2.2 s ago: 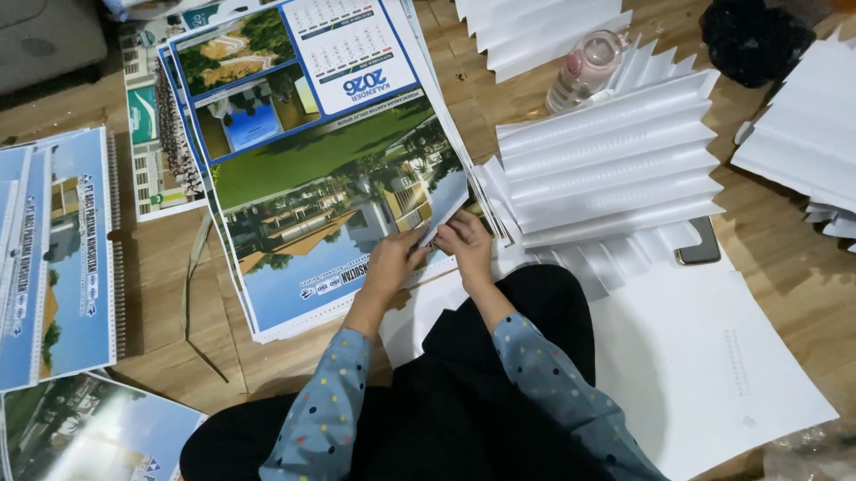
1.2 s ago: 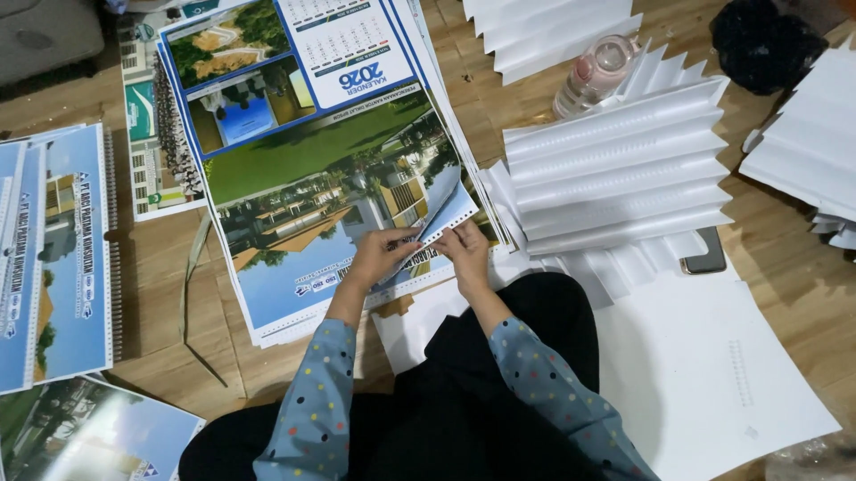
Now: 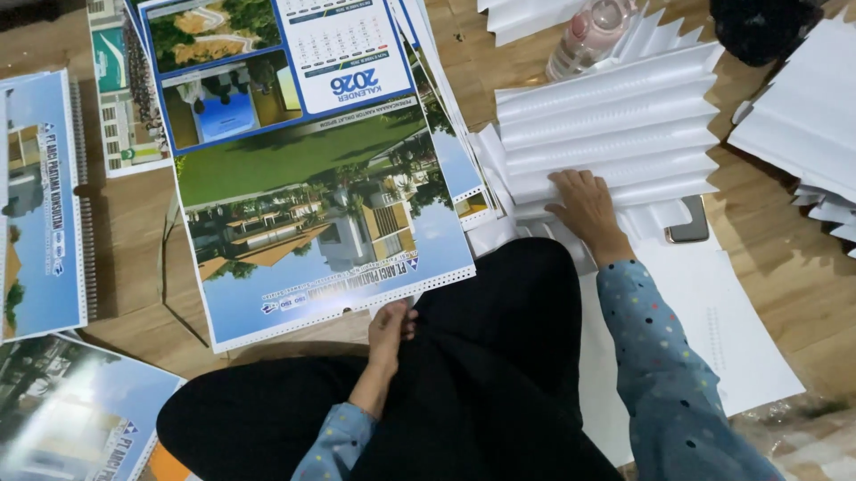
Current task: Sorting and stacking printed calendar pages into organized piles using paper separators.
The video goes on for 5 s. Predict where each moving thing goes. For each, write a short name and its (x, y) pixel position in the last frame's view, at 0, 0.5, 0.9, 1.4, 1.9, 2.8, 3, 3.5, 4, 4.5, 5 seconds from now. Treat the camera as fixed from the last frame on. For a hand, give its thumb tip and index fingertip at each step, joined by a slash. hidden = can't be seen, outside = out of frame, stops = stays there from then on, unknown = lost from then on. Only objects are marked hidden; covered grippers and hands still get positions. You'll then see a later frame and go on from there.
2026 calendar page set (first): (305, 150) (303, 144) (308, 141) (308, 144) (308, 143) (306, 147) (309, 143) (326, 133) outside (259, 91) (286, 96)
left hand: (402, 307)/(405, 311) (381, 291)/(380, 298) (359, 306)/(361, 305) (355, 307)/(357, 302) (354, 307)/(358, 302) (305, 315)/(314, 315) (184, 340)/(225, 318) (226, 261)/(224, 262) (174, 260)/(141, 242) outside (141, 223)/(45, 240)
right hand: (550, 209)/(553, 180) (551, 191)/(550, 185) (468, 253)/(477, 252) (470, 257)/(479, 259) (470, 266)/(474, 265) (451, 251)/(469, 247) (455, 251)/(456, 232) (449, 165)/(452, 156) (478, 136)/(481, 120) (473, 74)/(496, 69) (437, 143)/(460, 112)

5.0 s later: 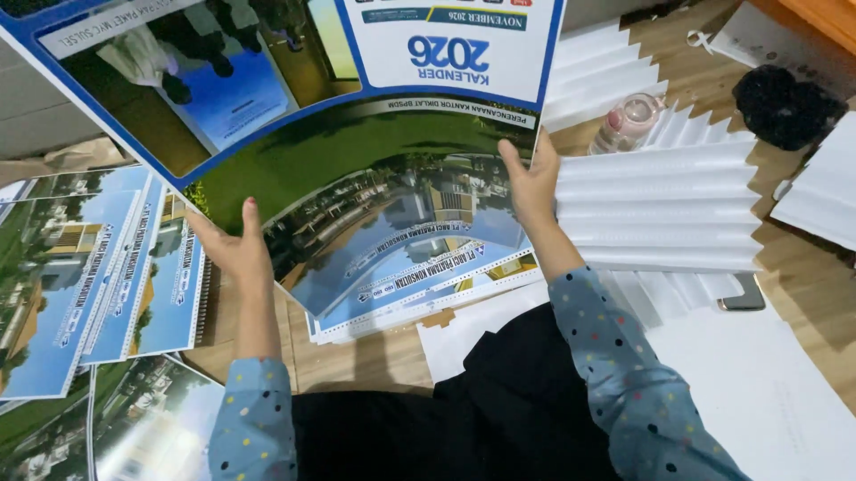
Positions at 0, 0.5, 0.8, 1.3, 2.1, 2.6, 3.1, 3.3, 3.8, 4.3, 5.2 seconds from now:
2026 calendar page set (first): (368, 118) (362, 126) (364, 169) (354, 191) (361, 177) (361, 177) (361, 177) (361, 177) (370, 176) stops
white wire binding coil (first): hidden hidden hidden hidden hidden (498, 332) (459, 314) (457, 319) (466, 299) stops
left hand: (252, 194)/(185, 197) (276, 276)/(261, 273) (281, 277)/(266, 272) (274, 292)/(264, 292) (420, 326)/(418, 327) (526, 355)/(525, 329) (419, 328)/(419, 335) (419, 330)/(419, 340) (427, 304)/(425, 317) (432, 303)/(429, 318) (433, 299)/(433, 313)
right hand: (495, 142)/(515, 120) (506, 201)/(522, 178) (484, 218)/(499, 201) (547, 207)/(552, 207) (632, 239)/(633, 225) (584, 197)/(573, 196) (485, 284)/(483, 289) (484, 298)/(486, 296) (496, 287)/(499, 291) stops

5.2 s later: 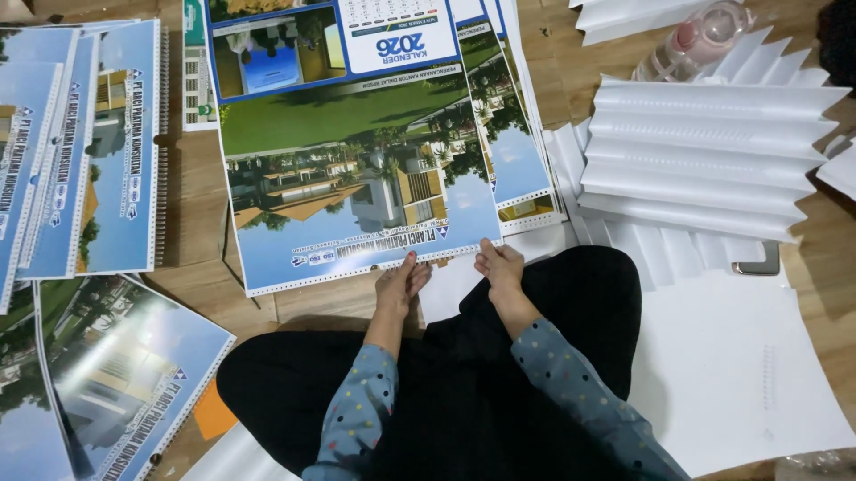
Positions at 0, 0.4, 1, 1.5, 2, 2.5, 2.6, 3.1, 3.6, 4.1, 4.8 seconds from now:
left hand: (413, 252)/(412, 266) (412, 253)/(409, 267) (412, 251)/(408, 266) (414, 252)/(405, 267) (411, 252)/(404, 267) (413, 252)/(407, 267) (412, 252)/(407, 267) (414, 252)/(408, 265) (406, 257)/(405, 267) (408, 257)/(395, 271) (405, 262)/(392, 272)

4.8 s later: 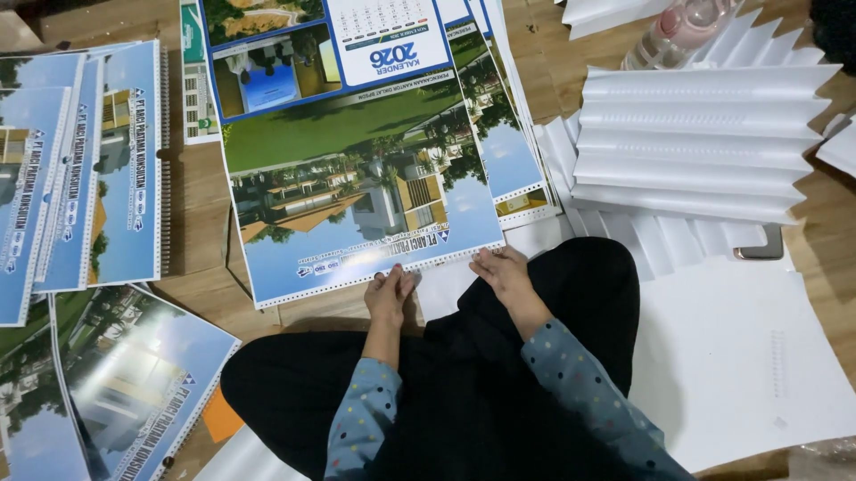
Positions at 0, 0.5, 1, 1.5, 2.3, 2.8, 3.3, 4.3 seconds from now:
2026 calendar page set (first): (345, 120) (344, 116) (342, 116) (350, 112) (362, 107) (350, 123) stops
white wire binding coil (first): (448, 257) (448, 255) (443, 253) (492, 223) (493, 216) (484, 226) (484, 226) (486, 234)
white wire binding coil (second): hidden hidden hidden hidden (628, 134) (422, 278) (395, 305) (370, 294)
left hand: (397, 266)/(386, 277) (400, 263)/(386, 274) (390, 266)/(387, 273) (399, 266)/(403, 267) (358, 284)/(364, 286) (407, 306)/(401, 295) (366, 327)/(364, 302) (335, 304)/(340, 308)
right hand: (483, 247)/(490, 247) (484, 243)/(492, 243) (479, 244)/(487, 243) (585, 184)/(589, 180) (631, 140)/(635, 132) (430, 255)/(428, 254) (429, 268)/(429, 273) (396, 273)/(407, 277)

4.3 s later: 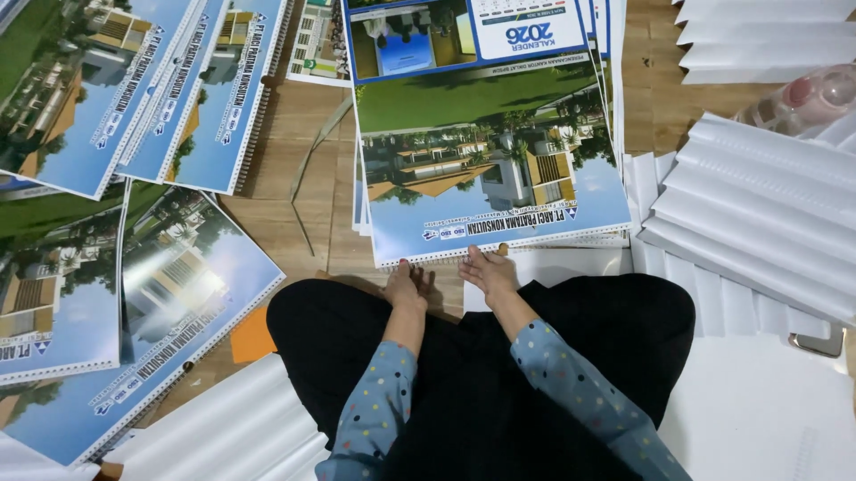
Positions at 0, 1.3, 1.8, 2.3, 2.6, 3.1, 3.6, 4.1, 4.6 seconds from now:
2026 calendar page set (first): (479, 94) (479, 88) (486, 87) (485, 91) (464, 98) (471, 83) (280, 23) outside (166, 43)
white wire binding coil (first): (571, 237) (575, 233) (583, 230) (584, 232) (574, 232) (609, 216) (517, 153) hidden hidden
white wire binding coil (second): (439, 259) (440, 258) (448, 258) (448, 261) (440, 260) (463, 257) (374, 283) (45, 154) hidden
left hand: (403, 258)/(406, 263) (405, 265)/(395, 271) (407, 259)/(402, 271) (402, 260)/(392, 266) (381, 242)/(391, 252) (393, 207)/(389, 189) (252, 248)/(247, 228) outside (254, 157)/(237, 134)
right hand: (472, 247)/(477, 255) (478, 251)/(481, 254) (491, 245)/(493, 254) (498, 245)/(508, 246) (523, 235)/(518, 244) (537, 243)/(546, 232) (461, 210)/(468, 201) (286, 233)/(289, 216) (484, 270)/(480, 264)

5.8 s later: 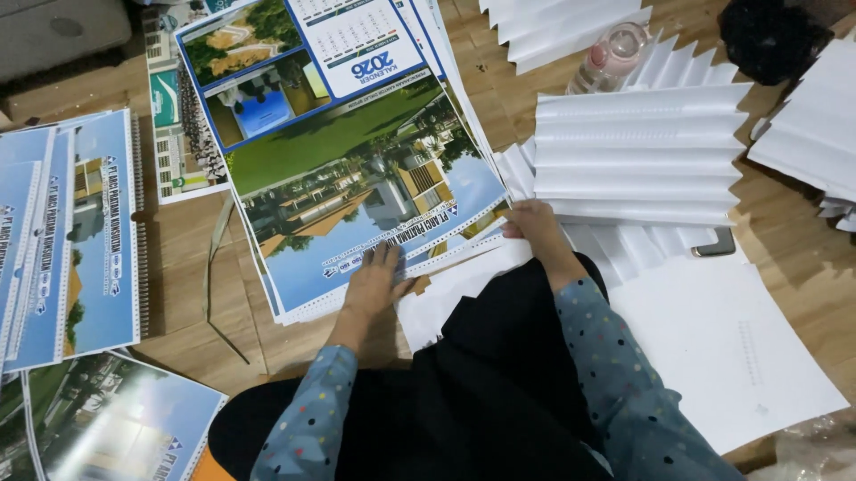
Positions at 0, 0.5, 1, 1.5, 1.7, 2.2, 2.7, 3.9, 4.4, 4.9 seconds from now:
2026 calendar page set (second): (341, 134) (336, 135) (341, 138) (352, 187) (362, 178) (374, 172) (368, 82) (352, 124) (292, 148) (324, 188)
left hand: (408, 280)/(395, 248) (410, 264)/(410, 248) (391, 245)/(393, 239) (371, 302)/(338, 268) (261, 294)/(243, 305) (289, 289)/(280, 294) (266, 211)/(262, 204) outside (70, 80)/(35, 59) (170, 118)/(150, 107)
right hand: (508, 214)/(515, 209) (473, 193)/(488, 179) (484, 176)/(476, 170) (479, 222)/(476, 195) (479, 204)/(480, 182) (486, 186)/(491, 179) (515, 141)/(515, 145) (498, 30)/(506, 13) (401, 9)/outside (411, 85)/(415, 67)

